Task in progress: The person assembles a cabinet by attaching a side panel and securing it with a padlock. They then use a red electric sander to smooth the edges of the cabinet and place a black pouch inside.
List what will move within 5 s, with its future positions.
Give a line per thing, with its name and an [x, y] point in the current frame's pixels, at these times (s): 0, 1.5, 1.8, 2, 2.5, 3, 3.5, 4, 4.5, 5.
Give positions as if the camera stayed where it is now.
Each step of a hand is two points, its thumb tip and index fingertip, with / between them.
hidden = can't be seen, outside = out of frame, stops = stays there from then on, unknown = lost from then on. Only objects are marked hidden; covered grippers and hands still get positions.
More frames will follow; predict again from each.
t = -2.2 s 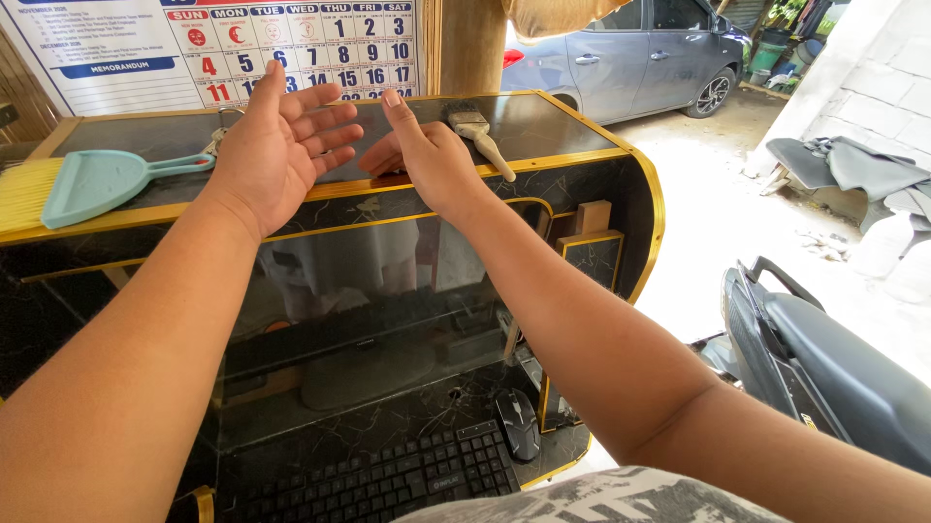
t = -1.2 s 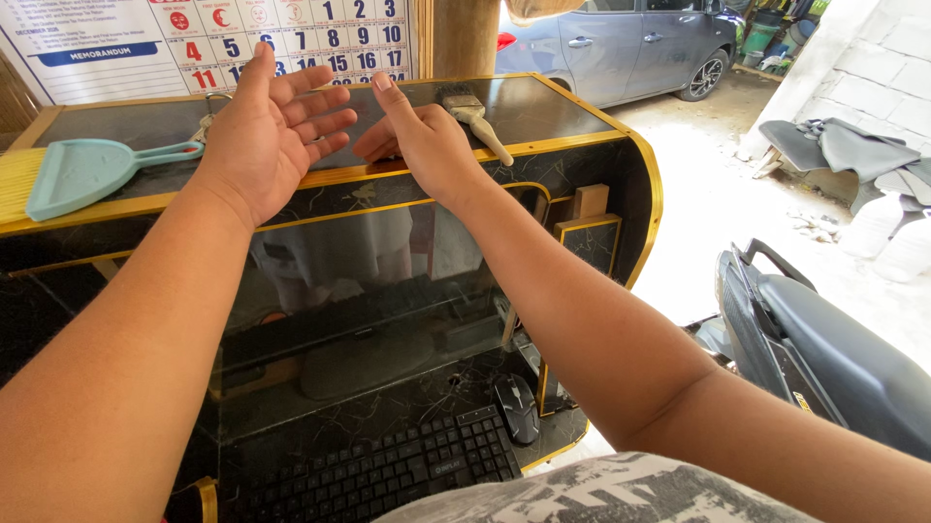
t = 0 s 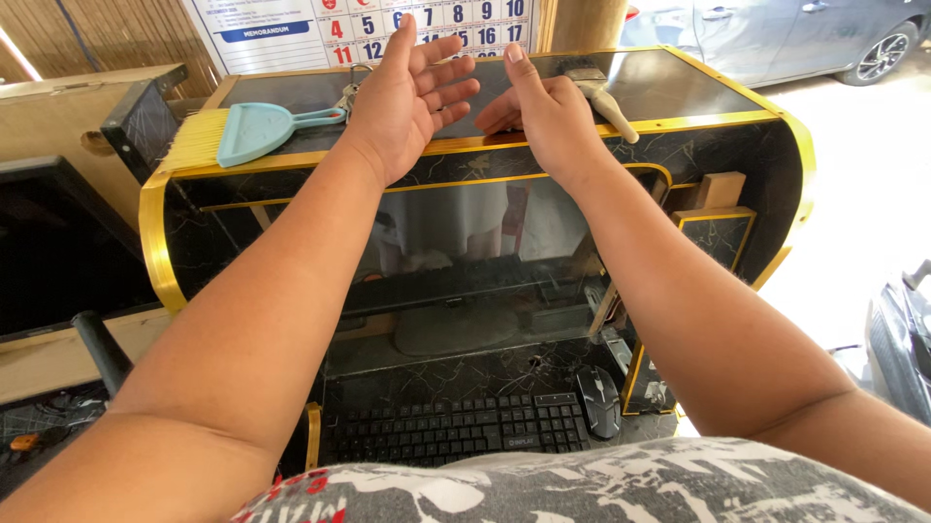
left hand: [402, 24]/[460, 42] [396, 17]/[421, 34] [392, 18]/[420, 35] [397, 21]/[435, 28] [410, 14]/[454, 29] [417, 19]/[459, 30] [421, 15]/[459, 28] [419, 15]/[458, 28] [415, 20]/[457, 33] [409, 24]/[452, 33]
right hand: [518, 48]/[484, 119] outside outside outside/[439, 41] [500, 30]/[472, 49] [503, 29]/[474, 42] [504, 25]/[473, 42] [503, 25]/[476, 45] [501, 28]/[474, 47] [493, 32]/[471, 49]

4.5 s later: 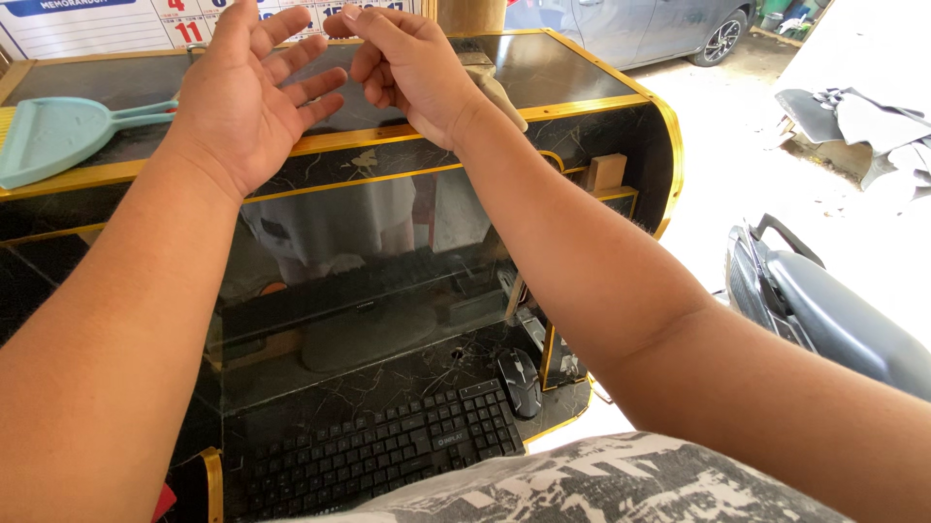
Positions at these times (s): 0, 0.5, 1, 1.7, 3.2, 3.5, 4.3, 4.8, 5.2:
left hand: outside/[308, 15] [241, 4]/[304, 15] [220, 34]/[278, 27] outside/[44, 99] [104, 260]/[41, 251] [198, 296]/[179, 260] [220, 277]/[214, 284] [167, 279]/[216, 299] [162, 295]/[162, 307]
right hand: [354, 10]/[329, 30] [346, 14]/[327, 33] [341, 10]/[328, 28] [340, 16]/[326, 36] [344, 29]/[332, 47] [344, 27]/[332, 46] [493, 243]/[496, 254] [525, 211]/[522, 235] [507, 214]/[547, 232]

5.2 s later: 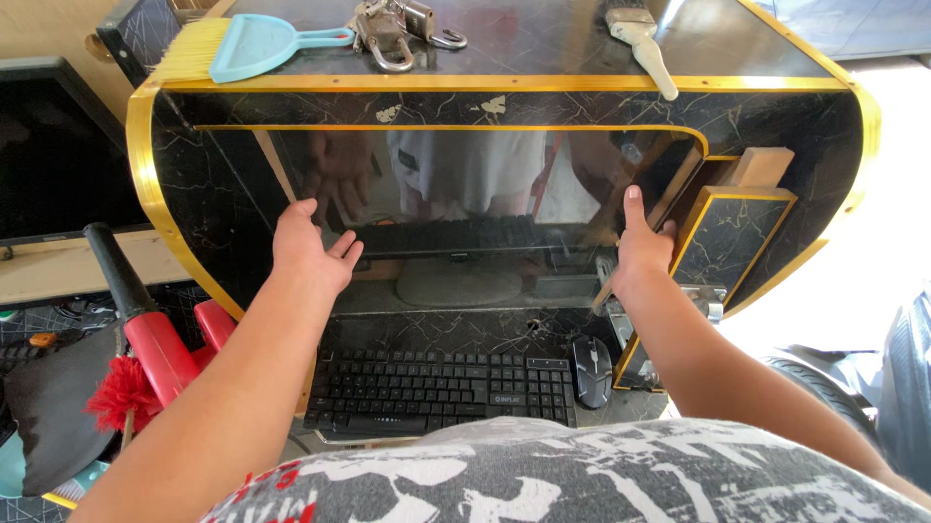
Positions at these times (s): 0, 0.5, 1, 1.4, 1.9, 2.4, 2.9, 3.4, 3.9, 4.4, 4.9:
left hand: [313, 201]/[309, 213] [343, 228]/[339, 240] [432, 248]/[424, 263] [483, 256]/[470, 268] [468, 241]/[462, 260] [377, 235]/[385, 253] [328, 240]/[341, 255] [338, 213]/[345, 227] [298, 161]/[244, 174] [344, 214]/[313, 207] [324, 274]/[322, 295]
right hand: [631, 189]/[669, 218] [628, 193]/[657, 212] [604, 212]/[639, 216] [588, 274]/[610, 257] [568, 249]/[577, 236] [475, 244]/[467, 240] [448, 244]/[436, 243] [493, 232]/[481, 230] [501, 228]/[489, 228] [500, 229]/[490, 228] [541, 247]/[530, 255]

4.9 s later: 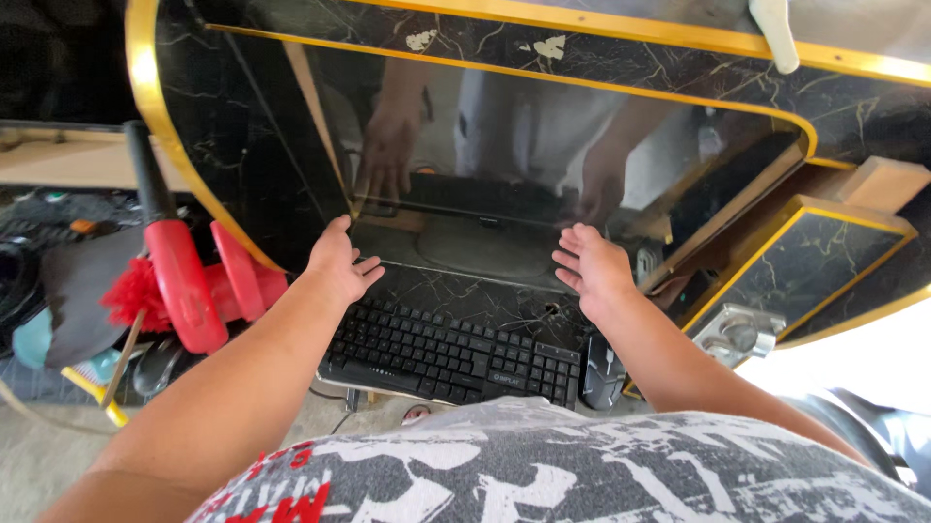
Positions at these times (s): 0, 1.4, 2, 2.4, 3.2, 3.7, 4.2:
clear glass pane: [516, 182] [516, 182] [516, 182] [516, 182] [516, 182] [497, 205] [521, 174]
left hand: [345, 217]/[342, 238] [361, 254]/[384, 261] [357, 253]/[382, 255] [374, 251]/[400, 267] [478, 251]/[480, 263] [406, 199]/[306, 154] [421, 148]/[296, 100]
right hand: [579, 227]/[565, 233] [737, 280]/[711, 285] [730, 281]/[710, 295] [689, 274]/[675, 280] [798, 262]/[814, 258] [761, 184]/[756, 188] [754, 159]/[774, 191]

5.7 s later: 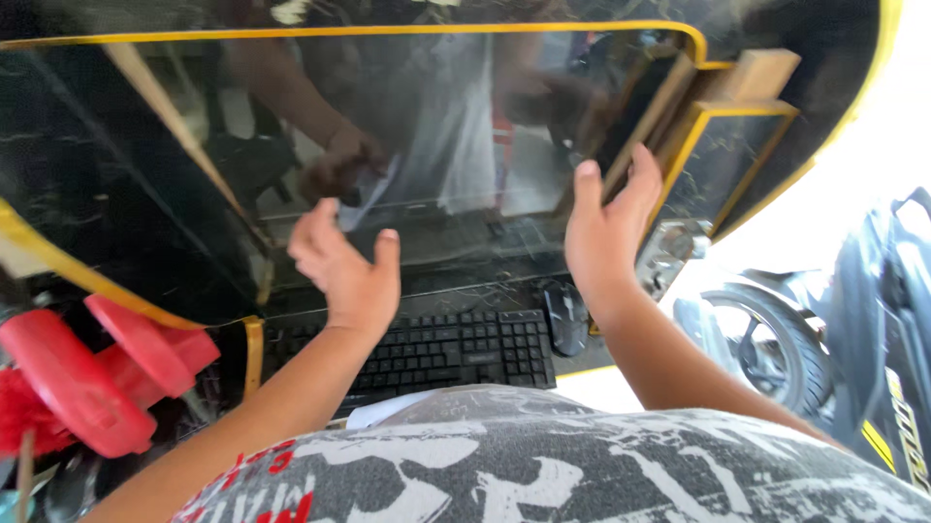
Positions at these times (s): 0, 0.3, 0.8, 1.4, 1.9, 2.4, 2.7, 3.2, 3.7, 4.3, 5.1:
black and gold coin slot panel: [698, 203] [698, 203] [698, 203] [698, 203] [694, 195] [685, 280] [688, 293] [675, 286] [697, 312] [799, 390] [751, 262]
left hand: [390, 236]/[329, 199] [487, 233]/[456, 200] [337, 268]/[353, 279] [476, 226]/[479, 234] [651, 219]/[645, 213] [652, 289]/[646, 288] [656, 298]/[650, 300] [643, 283]/[640, 284] [673, 294]/[672, 303] [786, 384]/[761, 373] [761, 288]/[737, 278]
right hand: [595, 170]/[648, 153] [726, 188]/[769, 180] [565, 217]/[555, 226] [663, 205]/[705, 191] [688, 212]/[712, 213] [689, 281]/[710, 280] [694, 287]/[712, 288] [716, 279]/[724, 278] [725, 316]/[729, 311] [839, 399]/[840, 392] [775, 264]/[776, 249]

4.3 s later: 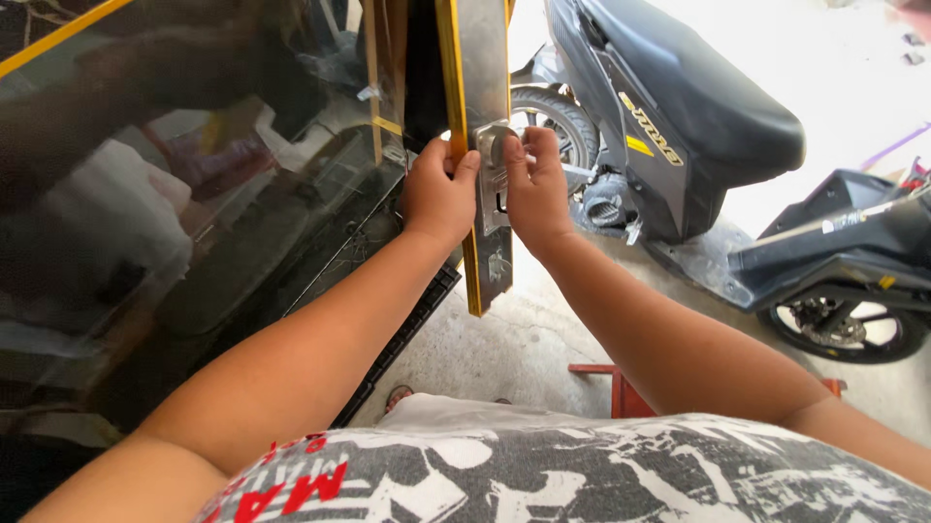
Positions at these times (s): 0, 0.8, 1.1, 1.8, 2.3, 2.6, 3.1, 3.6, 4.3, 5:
black and gold coin slot panel: [483, 153] [416, 79] [415, 91] [365, 234] [317, 301] [308, 308] [292, 308] stops
clear glass pane: [204, 203] [204, 203] [204, 203] [204, 203] [204, 203] [204, 203] [204, 203] [46, 219] stops
left hand: [475, 155]/[463, 159] [428, 95]/[410, 98] [422, 127]/[405, 124] [380, 267]/[383, 258] [317, 326]/[326, 320] [274, 352]/[298, 348] [119, 344]/[132, 341] outside outside/[22, 435] outside/[65, 432]
right hand: [507, 140]/[515, 136] [435, 69]/[439, 57] [433, 103]/[432, 90] [388, 259]/[370, 246] [323, 329]/[302, 326] [317, 351]/[296, 340] [291, 196]/[294, 188] [265, 66]/[276, 100] [282, 52]/[292, 93] [287, 42]/[296, 87]

